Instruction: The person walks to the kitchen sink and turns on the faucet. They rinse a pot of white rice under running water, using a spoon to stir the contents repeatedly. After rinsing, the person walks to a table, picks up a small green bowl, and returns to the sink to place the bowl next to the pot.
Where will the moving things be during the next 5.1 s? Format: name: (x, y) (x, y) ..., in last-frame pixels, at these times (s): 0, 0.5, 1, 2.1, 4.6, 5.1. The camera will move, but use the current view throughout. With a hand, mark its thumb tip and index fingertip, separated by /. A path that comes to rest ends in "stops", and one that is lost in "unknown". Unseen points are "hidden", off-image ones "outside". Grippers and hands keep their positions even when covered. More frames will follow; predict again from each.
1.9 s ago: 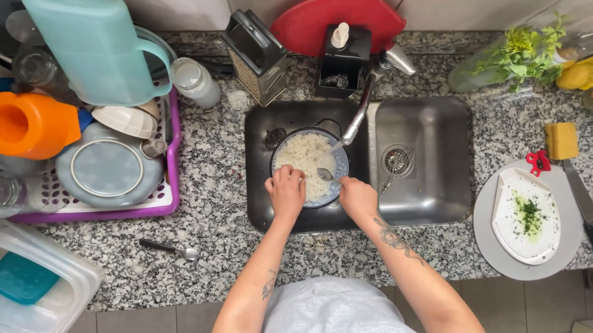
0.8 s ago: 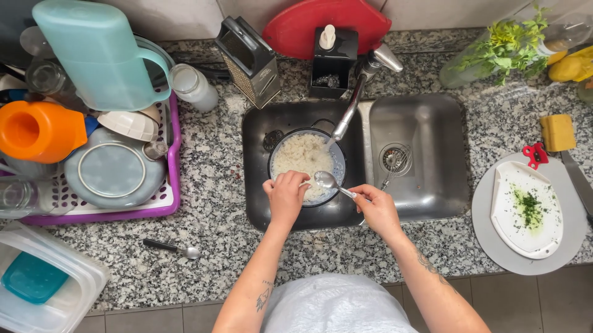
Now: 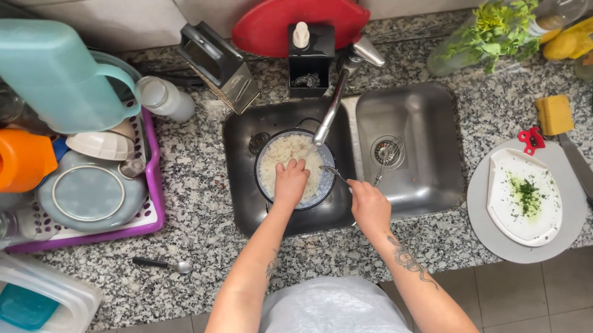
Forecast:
metal spoon: (335, 173) (342, 171) (301, 146) (296, 171) hidden hidden
left hand: (304, 175)/(304, 179) (307, 174)/(307, 177) (260, 206)/(261, 210) (258, 207)/(253, 194) unknown
right hand: (356, 192)/(349, 185) (361, 190)/(355, 182) (321, 167)/(313, 158) (321, 188)/(308, 178) outside outside

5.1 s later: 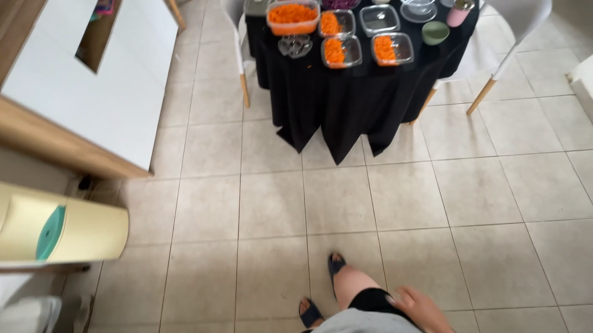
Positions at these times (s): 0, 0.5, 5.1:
right hand: (389, 299)/(397, 291) (411, 207)/(424, 204) unknown

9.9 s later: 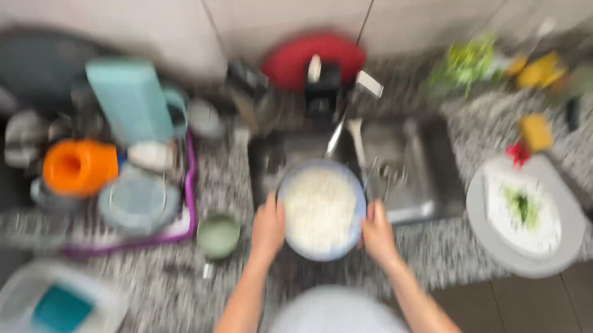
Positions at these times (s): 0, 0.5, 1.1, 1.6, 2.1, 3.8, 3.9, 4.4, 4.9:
black pot with blue strainer of rice: (321, 210) (319, 198) (311, 208) (320, 201) (327, 170) (319, 195) (319, 207) stops
metal spoon: (359, 153) (361, 150) (438, 106) (361, 156) (380, 137) (365, 147) (365, 148) (363, 153) (364, 148)
chrome faucet spout: (339, 130) (339, 130) (400, 123) stops
left hand: (280, 202)/(276, 197) (280, 191)/(278, 188) (273, 209)/(269, 198) (276, 189)/(283, 187) (281, 199)/(279, 187) (273, 233)/(268, 222) (279, 208)/(272, 196) (277, 201)/(271, 190) (279, 204)/(274, 197)
right hand: (363, 221)/(366, 218) (361, 205)/(362, 203) (413, 148)/(429, 147) (370, 206)/(375, 211) (372, 205)/(373, 209) (360, 231)/(362, 235) (368, 204)/(365, 208) (361, 197)/(359, 202) (367, 202)/(366, 205)

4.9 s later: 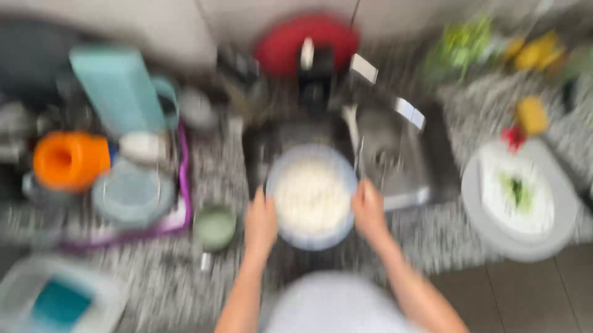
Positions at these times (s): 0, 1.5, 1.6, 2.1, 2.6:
black pot with blue strainer of rice: (312, 196) (313, 187) (309, 200) (304, 180) (301, 177)
metal spoon: (355, 139) (354, 152) (347, 159) (336, 162) (321, 161)
left hand: (268, 198)/(263, 191) (273, 189)/(268, 182) (269, 200)/(262, 196) (273, 181)/(269, 176) (282, 197)/(268, 177)
right hand: (358, 193)/(358, 197) (355, 188)/(360, 191) (351, 196)/(353, 200) (341, 187)/(343, 189) (342, 173)/(341, 175)

